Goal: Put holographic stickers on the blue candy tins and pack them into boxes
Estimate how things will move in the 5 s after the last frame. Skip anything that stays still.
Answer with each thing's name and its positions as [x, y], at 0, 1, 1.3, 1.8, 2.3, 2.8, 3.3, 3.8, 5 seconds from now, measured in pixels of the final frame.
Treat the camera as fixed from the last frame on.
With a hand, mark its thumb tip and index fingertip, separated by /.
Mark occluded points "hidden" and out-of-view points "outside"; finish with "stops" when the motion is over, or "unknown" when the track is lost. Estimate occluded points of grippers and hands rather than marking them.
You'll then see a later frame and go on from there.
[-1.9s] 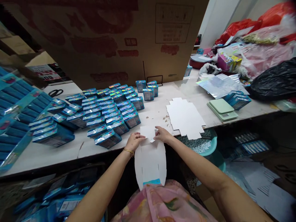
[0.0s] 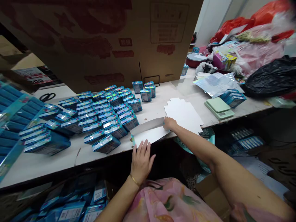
teal and white cardboard tray: [149, 134] [154, 131] [155, 130] [155, 128] [153, 131] [150, 132] [147, 132] [150, 134] [148, 144]
left hand: [151, 155]/[151, 142] [140, 138]/[148, 134] [153, 134]/[153, 135] [150, 139]/[150, 140] [148, 139]/[147, 139] [135, 146]/[134, 139] [145, 142]/[144, 143] [138, 137]/[140, 136] [131, 130]/[134, 131]

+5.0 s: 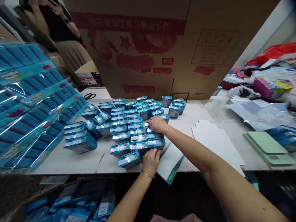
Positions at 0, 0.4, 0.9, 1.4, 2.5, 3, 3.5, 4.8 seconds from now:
teal and white cardboard tray: [170, 162] [170, 162] [170, 162] [170, 162] [170, 162] [170, 162] [170, 162] [178, 172]
row of four blue candy tins: [155, 136] [154, 140] [155, 139] [180, 141] [177, 153] [174, 160] [177, 161] [184, 146]
left hand: [159, 150]/[161, 151] [153, 156]/[149, 156] [155, 154]/[143, 145] [176, 160]/[164, 143] [169, 166]/[168, 156] [163, 172]/[164, 162] [162, 175]/[167, 166] [171, 149]/[166, 138]
right hand: [148, 124]/[149, 124] [158, 127]/[156, 128] [159, 128]/[158, 127] [189, 128]/[185, 127] [177, 147]/[175, 146] [167, 160]/[167, 148] [177, 153]/[174, 136] [180, 157]/[182, 138]

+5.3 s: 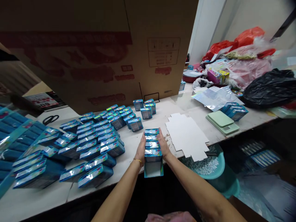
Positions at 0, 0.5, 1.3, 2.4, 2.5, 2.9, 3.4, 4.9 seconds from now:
teal and white cardboard tray: [154, 164] [146, 160] [146, 160] [146, 163] [146, 164] [144, 158] [148, 154] [148, 154]
row of four blue candy tins: [152, 143] [142, 140] stops
pair of blue candy tins: [146, 113] [145, 112] [152, 117] [148, 166] [147, 167] [144, 160] [145, 161] [149, 157]
right hand: [159, 134]/[159, 127] [144, 117]/[145, 107] [149, 116]/[151, 106] [149, 179]/[141, 162] [149, 181]/[140, 165] [144, 176]/[134, 159] [132, 173]/[129, 151] [186, 109]/[185, 111]

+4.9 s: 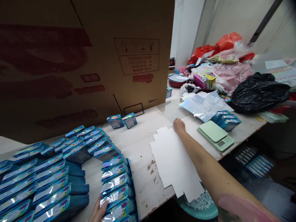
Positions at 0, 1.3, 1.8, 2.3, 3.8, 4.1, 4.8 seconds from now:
left hand: [110, 193]/[107, 189] [105, 210]/[106, 187] [104, 214]/[106, 192] outside/[90, 202] unknown

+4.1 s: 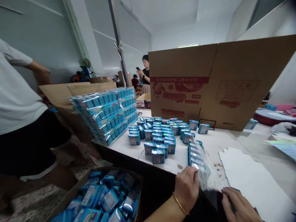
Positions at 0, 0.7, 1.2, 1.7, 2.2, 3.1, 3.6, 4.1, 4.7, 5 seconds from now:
clear plastic bag: [204, 170] [199, 181] [201, 138] [193, 121] [192, 136] [192, 141] [191, 143] [192, 148] [194, 141] [194, 141]
left hand: [199, 178]/[203, 177] [179, 178]/[178, 171] [189, 134]/[188, 129] [185, 131]/[187, 131] [187, 140]/[188, 141] [187, 149]/[187, 151] [186, 152]/[185, 154] unknown
right hand: [222, 200]/[216, 187] [225, 188]/[223, 179] [220, 139]/[224, 134] [204, 134]/[205, 135] [203, 145]/[201, 147] [202, 154]/[201, 153] [200, 157]/[199, 157] [206, 163]/[205, 160] [204, 153]/[201, 156] [204, 151]/[201, 149]

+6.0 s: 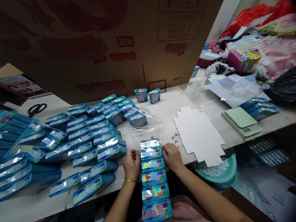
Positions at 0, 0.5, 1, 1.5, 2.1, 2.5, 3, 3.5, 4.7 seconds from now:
teal and white cardboard tray: [154, 184] [154, 184] [156, 183] [157, 175] [149, 159] [149, 166] stops
row of four blue candy tins: [152, 162] [152, 162] [155, 161] [154, 158] [146, 143] [146, 150] stops
pair of blue candy tins: [156, 201] [156, 201] [158, 196] [159, 185] [150, 165] [151, 174] [154, 172] [154, 172] [146, 177]
clear plastic bag: [148, 133] [152, 150] [155, 164] [156, 167] [148, 152] [148, 159] [148, 162] [148, 162] [146, 161]
left hand: [138, 151]/[137, 153] [142, 187]/[142, 190] [142, 189]/[141, 185] [143, 180]/[142, 177] [141, 179]/[142, 174] [138, 180]/[137, 177] [145, 179]/[144, 177] [152, 176]/[151, 172] [137, 182]/[135, 169]
right hand: [164, 149]/[163, 151] [173, 182]/[175, 187] [173, 183]/[172, 184] [178, 183]/[172, 176] [153, 192]/[148, 191] [154, 205]/[145, 194] [154, 201]/[143, 193] [154, 195]/[144, 190] [149, 192]/[146, 182]

